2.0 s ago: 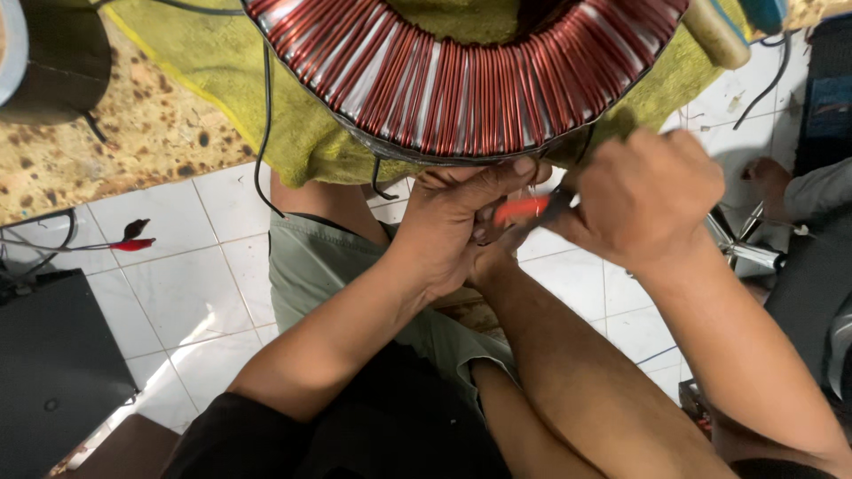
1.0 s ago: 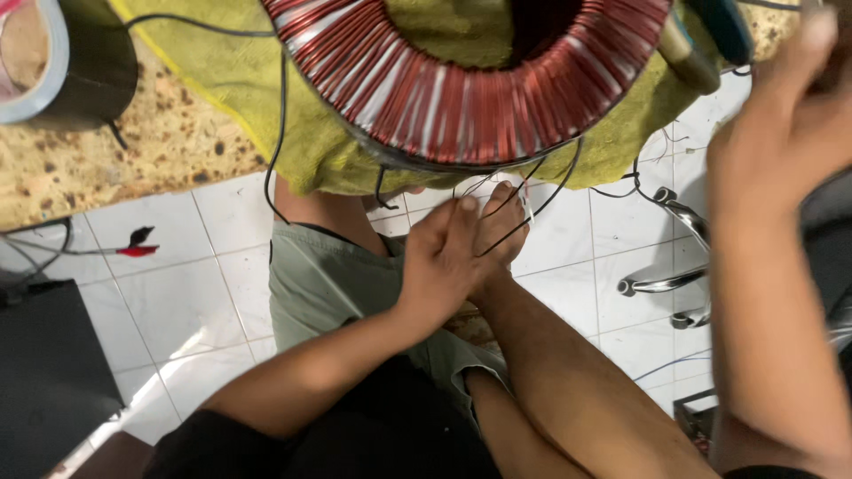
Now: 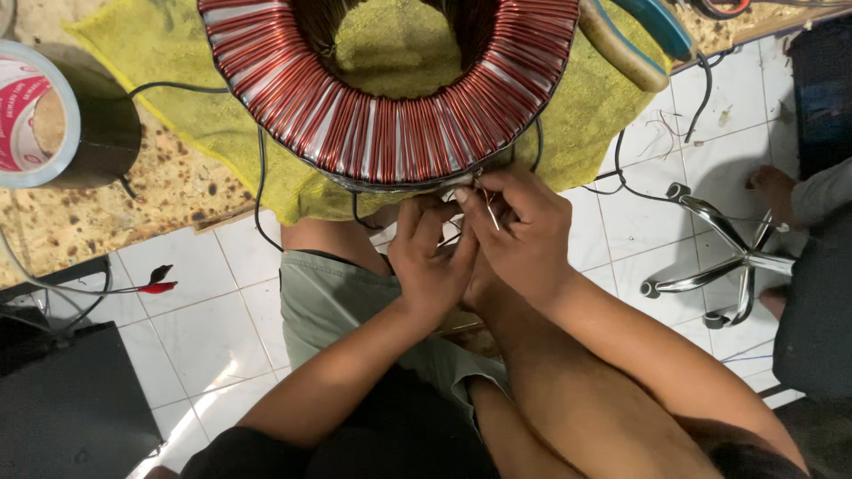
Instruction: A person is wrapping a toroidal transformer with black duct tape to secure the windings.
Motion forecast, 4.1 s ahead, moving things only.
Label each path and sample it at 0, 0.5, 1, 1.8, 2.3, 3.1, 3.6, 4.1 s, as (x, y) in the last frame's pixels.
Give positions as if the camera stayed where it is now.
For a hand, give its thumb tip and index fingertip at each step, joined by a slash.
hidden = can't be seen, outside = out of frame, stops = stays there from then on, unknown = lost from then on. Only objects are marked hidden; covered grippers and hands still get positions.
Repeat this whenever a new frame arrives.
short thin black wire piece: hidden hidden hidden (449, 236) (438, 256) (368, 306) (310, 309) (372, 344)
left hand: (468, 211)/(458, 207) (460, 224)/(457, 221) (468, 230)/(464, 230) (445, 248)/(448, 246) (432, 279)/(423, 296) (287, 354)/(303, 353) (263, 329)/(292, 342) (365, 348)/(372, 347)
right hand: (462, 189)/(475, 191) (484, 189)/(478, 196) (470, 188)/(478, 185) (457, 200)/(498, 94) (443, 284)/(423, 270) (475, 251)/(464, 254) (466, 288)/(449, 309) (399, 330)/(383, 327)

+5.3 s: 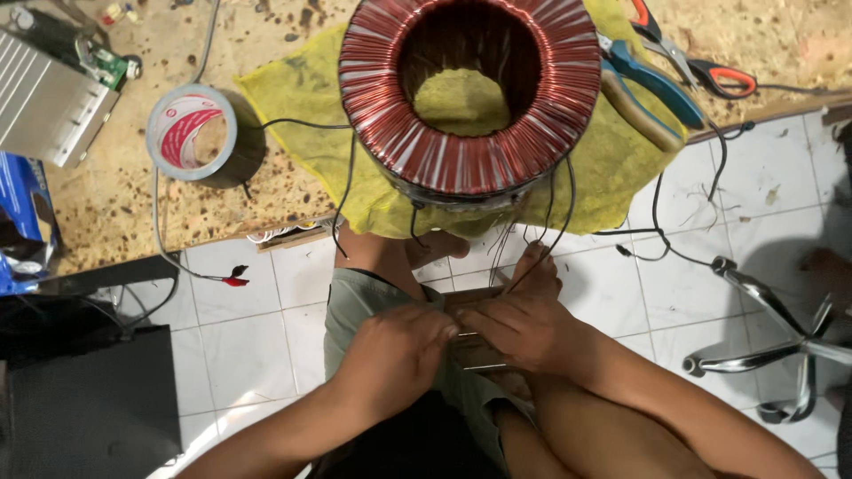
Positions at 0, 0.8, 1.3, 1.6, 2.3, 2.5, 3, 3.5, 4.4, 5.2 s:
short thin black wire piece: (459, 333) hidden hidden hidden hidden hidden hidden hidden hidden (457, 276)
left hand: (445, 332)/(439, 341) (450, 197)/(450, 124) (495, 200)/(461, 125) (496, 187)/(461, 127) (489, 154)/(489, 132) (434, 358)/(530, 285) (535, 225)/(518, 133) (475, 165)/(499, 127) (523, 183)/(465, 126) (451, 285)/(456, 265)
right hand: (481, 333)/(463, 315) (480, 309)/(469, 305) (487, 313)/(472, 304) (488, 314)/(473, 304) (488, 301)/(469, 303) (488, 310)/(471, 289) (488, 277)/(527, 247) (488, 291)/(465, 288) (479, 292)/(471, 290) (459, 278)/(462, 291)

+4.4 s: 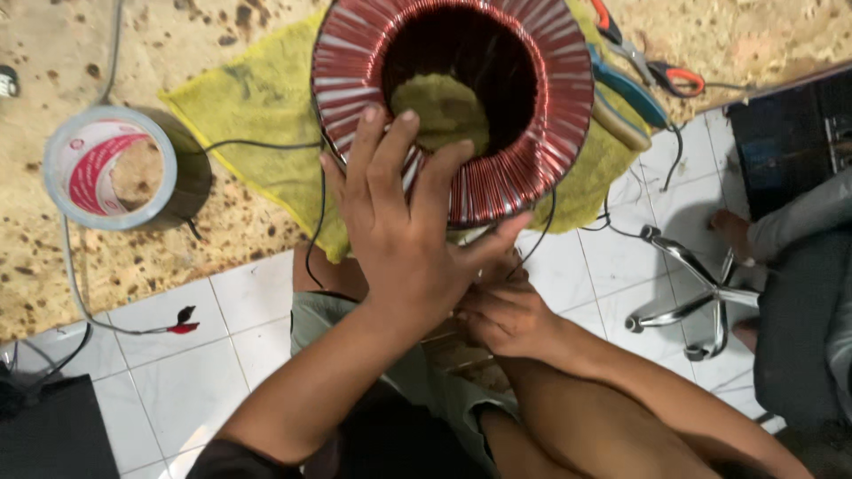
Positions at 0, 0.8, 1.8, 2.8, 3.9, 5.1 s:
orange and black scissors: (640, 63) (640, 63) (640, 63) outside (568, 305) (529, 339)
short thin black wire piece: hidden (454, 302) (492, 305) (500, 311) (505, 278) (509, 280)
left hand: (531, 209)/(465, 153) (451, 314)/(453, 292) (487, 314)/(493, 313) (501, 321)/(504, 316) (508, 284)/(514, 281) (507, 282)/(513, 270)
right hand: (472, 311)/(463, 309) (456, 304)/(458, 315) (518, 323)/(497, 295) (776, 29)/(757, 17) (565, 314)/(547, 273) (533, 372)/(508, 337)

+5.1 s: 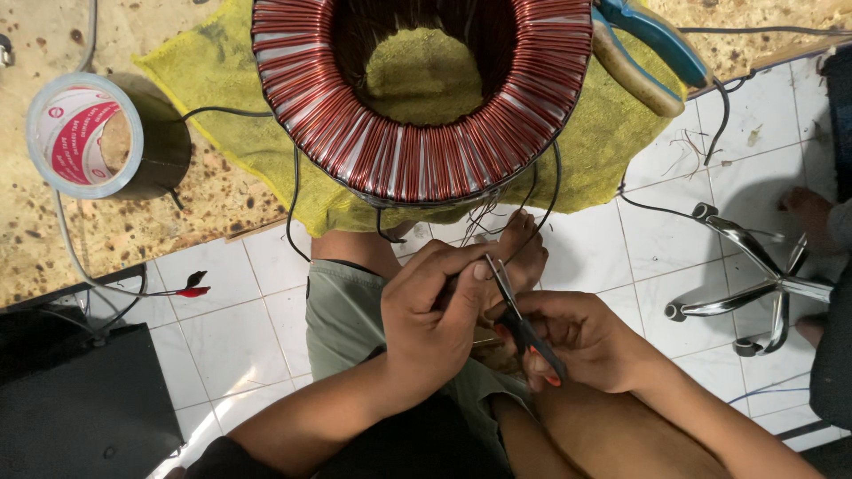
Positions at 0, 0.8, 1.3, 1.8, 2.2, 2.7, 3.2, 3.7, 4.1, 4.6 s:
orange and black scissors: (516, 323) (529, 318) (543, 328) (756, 68) (722, 2) (726, 14) (731, 32) (731, 32) (731, 32) hidden
blue-handled pliers: (642, 47) (642, 47) (642, 47) (642, 47) (642, 47) (709, 49) (643, 239) (578, 262) (543, 284) (527, 299)
short thin black wire piece: (482, 261) (503, 291) (507, 290) (490, 285) (479, 277) (478, 262) (523, 289) (507, 286) (492, 287) (491, 300)
left hand: (478, 263)/(488, 250) (506, 288)/(514, 279) (499, 286)/(514, 275) (480, 292)/(495, 283) (473, 280)/(489, 266) (469, 262)/(483, 267) (518, 291)/(516, 307) (494, 288)/(506, 306) (481, 290)/(494, 306) (496, 301)/(489, 319)
right hand: (519, 359)/(496, 320) (549, 368)/(498, 352) (542, 367)/(510, 343) (754, 87)/(760, 80) (688, 15)/outside (697, 89)/(717, 24) (534, 298)/(556, 258) (560, 271)/(581, 213) (517, 298)/(555, 232) (541, 279)/(545, 245)

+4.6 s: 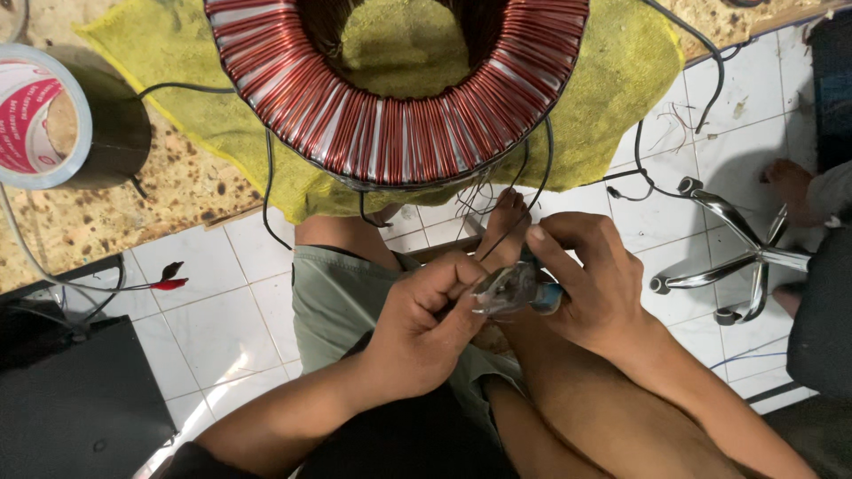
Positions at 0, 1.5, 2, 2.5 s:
blue-handled pliers: (516, 286) (546, 309) (545, 314) (549, 322)
short thin black wire piece: (479, 290) (517, 313) (520, 314) (526, 316)
left hand: (485, 291)/(478, 310) (514, 319)/(504, 331) (521, 319)/(510, 341) (529, 328)/(512, 350)
right hand: (531, 265)/(535, 231) (540, 263)/(544, 247) (540, 262)/(542, 255) (542, 263)/(539, 253)

